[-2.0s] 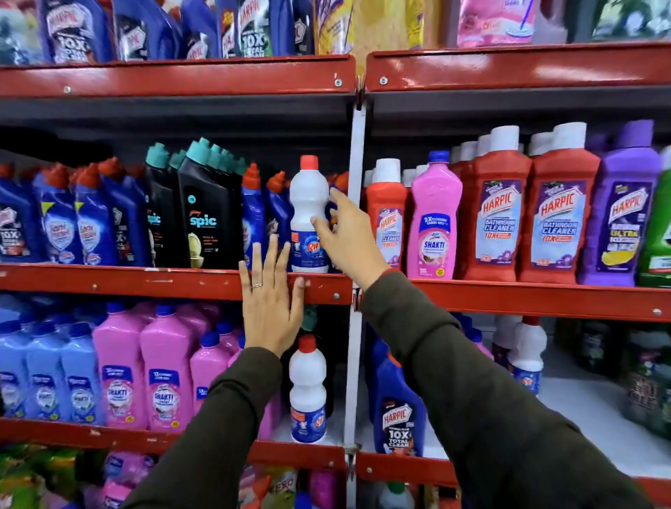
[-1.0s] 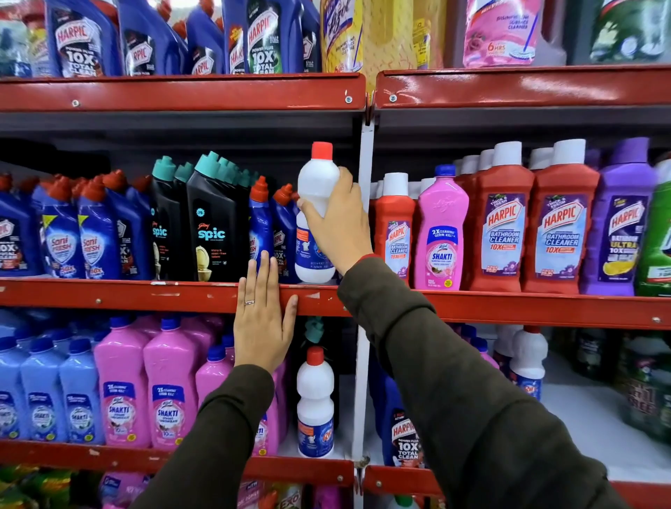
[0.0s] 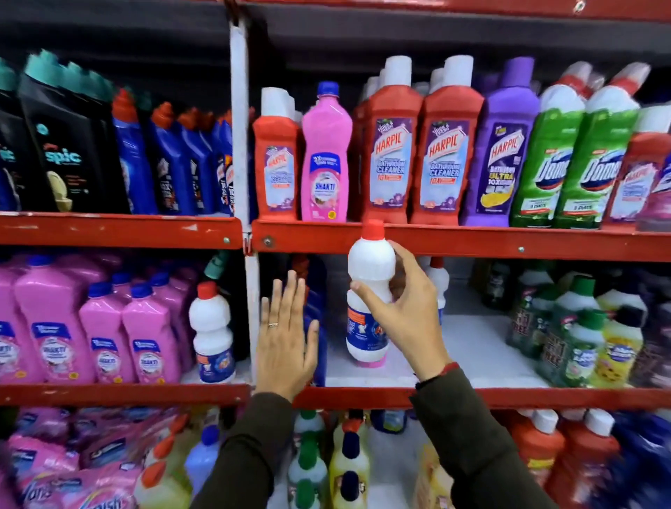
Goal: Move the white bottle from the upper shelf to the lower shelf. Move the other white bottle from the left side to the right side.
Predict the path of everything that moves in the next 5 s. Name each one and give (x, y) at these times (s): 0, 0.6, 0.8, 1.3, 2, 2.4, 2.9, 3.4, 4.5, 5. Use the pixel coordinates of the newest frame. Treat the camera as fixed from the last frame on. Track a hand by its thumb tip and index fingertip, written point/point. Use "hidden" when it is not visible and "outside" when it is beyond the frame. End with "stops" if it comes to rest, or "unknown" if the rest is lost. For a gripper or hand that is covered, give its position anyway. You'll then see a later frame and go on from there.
white bottle with red cap: (370, 292) (450, 320) (448, 316) (447, 315) stops
white bottle with red cap: (212, 334) (212, 334) (212, 334) (212, 334) (212, 334) (210, 331) (215, 331) (283, 346) (459, 335) (464, 336)
left hand: (311, 319)/(298, 278) (368, 365)/(358, 330) (366, 363)/(355, 329) (367, 365)/(356, 330) (237, 376)/(220, 339) (214, 388)/(191, 359) (211, 392)/(193, 359) (219, 390)/(194, 364) (361, 405)/(333, 369) (360, 406)/(334, 367)
right hand: (357, 283)/(385, 242) (440, 320)/(461, 292) (437, 317)/(459, 291) (438, 323)/(464, 294) (301, 352)/(309, 326) (205, 344)/(225, 323) (202, 338)/(223, 319) (274, 347)/(297, 332) (445, 335)/(464, 327) (448, 344)/(470, 327)

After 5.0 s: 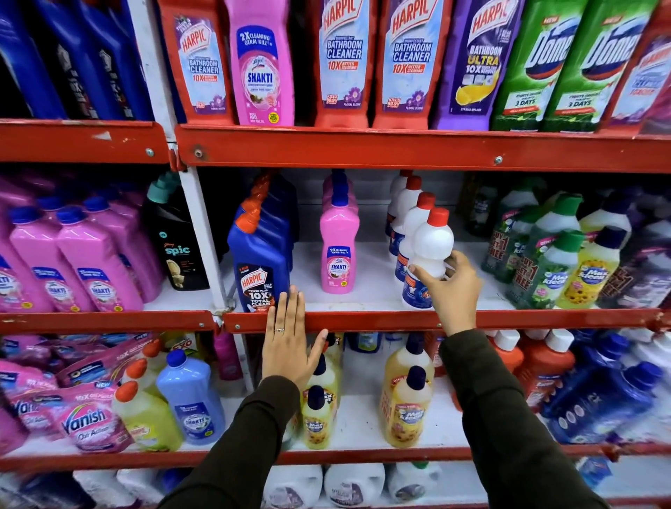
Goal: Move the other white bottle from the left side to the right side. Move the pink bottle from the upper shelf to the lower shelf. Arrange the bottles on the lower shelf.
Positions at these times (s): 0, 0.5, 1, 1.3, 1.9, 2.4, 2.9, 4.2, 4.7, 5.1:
pink Shakti bottle with blue cap: (261, 57) (261, 57) (257, 36) outside (345, 150) (351, 257) (342, 262) stops
left hand: (322, 329)/(296, 293) (297, 265)/(268, 221) (255, 152)/(222, 95) (256, 153)/(222, 96) (301, 240)/(281, 193) (333, 319)/(316, 283) (339, 321)/(314, 283) (245, 283)/(239, 271) (318, 271)/(318, 265) (326, 271)/(327, 268)
right hand: (413, 268)/(439, 251) (359, 178)/(386, 143) (256, 63)/(276, 45) (282, 25)/(297, 11) (346, 177)/(360, 147) (351, 275)/(362, 251) (344, 281)/(352, 257) (281, 296)/(282, 280) (366, 284)/(357, 271) (360, 285)/(353, 273)

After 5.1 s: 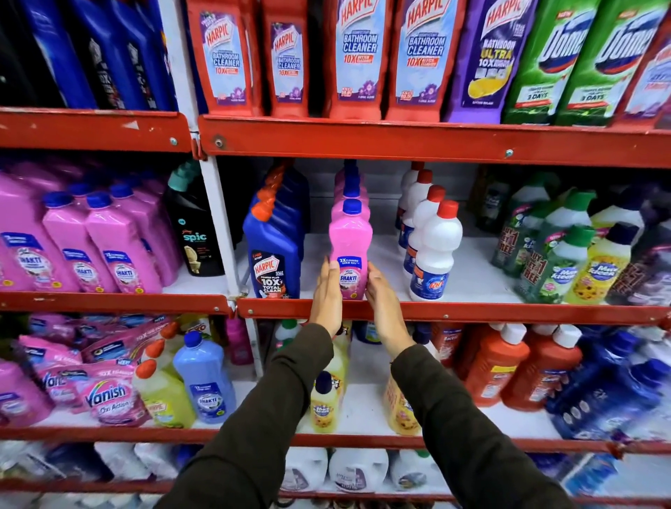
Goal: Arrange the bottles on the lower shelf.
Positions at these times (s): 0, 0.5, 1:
left hand: (337, 258)/(337, 258) (344, 285)/(338, 272) (420, 264)/(429, 266)
right hand: (369, 274)/(362, 263) (433, 287)/(432, 269) (462, 271)/(441, 271)

